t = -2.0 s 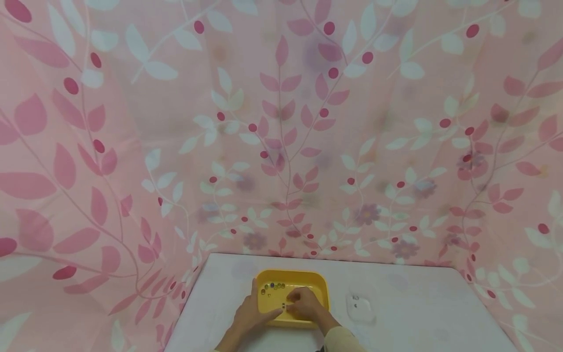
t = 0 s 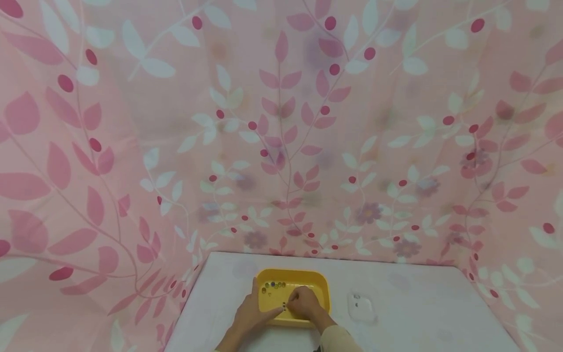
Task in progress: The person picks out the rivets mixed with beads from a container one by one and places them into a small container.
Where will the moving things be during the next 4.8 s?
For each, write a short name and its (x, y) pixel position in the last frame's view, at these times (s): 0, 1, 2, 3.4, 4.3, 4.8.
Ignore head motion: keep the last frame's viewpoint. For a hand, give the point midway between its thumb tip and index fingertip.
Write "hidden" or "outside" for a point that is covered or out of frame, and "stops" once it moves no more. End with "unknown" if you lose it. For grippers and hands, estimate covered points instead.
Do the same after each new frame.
small metal rivet: (289, 302) (289, 296) (291, 296) (295, 293) (308, 290) (316, 289)
right hand: (287, 307) (287, 300) (289, 298) (293, 295) (306, 291) (313, 291)

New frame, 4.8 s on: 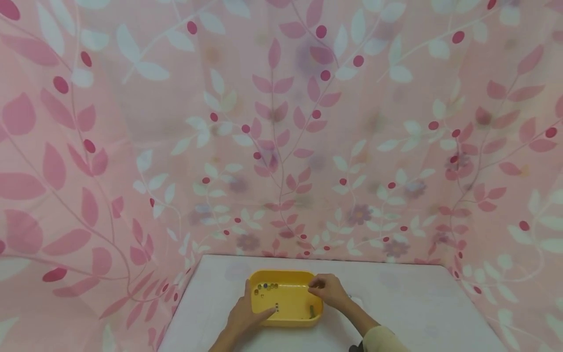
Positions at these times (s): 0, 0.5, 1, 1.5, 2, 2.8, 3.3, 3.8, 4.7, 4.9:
small metal rivet: (309, 289) (320, 289) (328, 289) (338, 289) (345, 289) (352, 291) (353, 293) stops
right hand: (306, 291) (318, 291) (327, 291) (337, 290) (345, 290) (352, 292) (353, 294) (353, 296) stops

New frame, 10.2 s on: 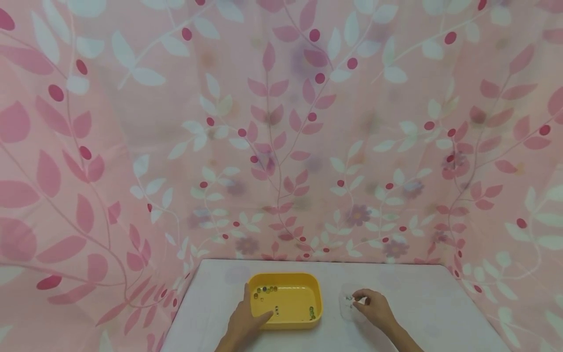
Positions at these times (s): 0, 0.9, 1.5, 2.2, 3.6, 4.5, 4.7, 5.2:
right hand: (353, 303) (371, 288) (377, 296) (377, 299) (369, 292) (331, 285) (323, 285) (304, 284)

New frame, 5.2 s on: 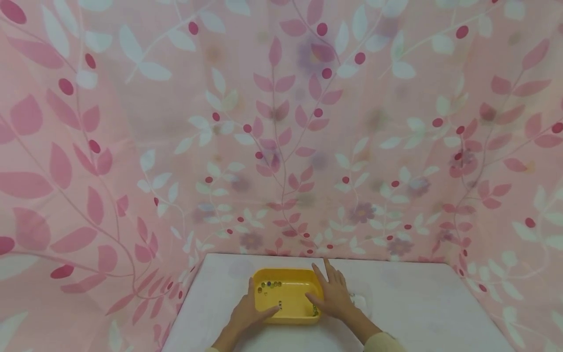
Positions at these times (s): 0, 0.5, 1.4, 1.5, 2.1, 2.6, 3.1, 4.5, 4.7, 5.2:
right hand: (307, 281) (296, 285) (285, 291) (284, 293) (279, 300) (278, 305) (275, 311) (279, 308) stops

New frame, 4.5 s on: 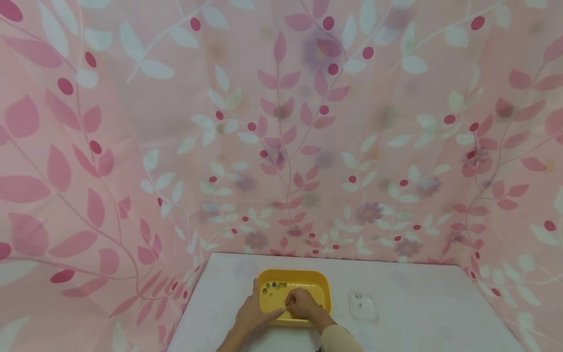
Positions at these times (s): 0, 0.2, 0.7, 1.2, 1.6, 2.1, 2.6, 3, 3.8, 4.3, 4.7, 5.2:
small metal rivet: (287, 306) (286, 306) (287, 305) (287, 302) (287, 301) (287, 295) (288, 286) (295, 284) (305, 286) (307, 287) (309, 287) (315, 287)
right hand: (284, 309) (285, 309) (286, 312) (288, 309) (286, 307) (285, 299) (287, 286) (292, 284) (302, 286) (305, 289) (307, 288) (312, 287)

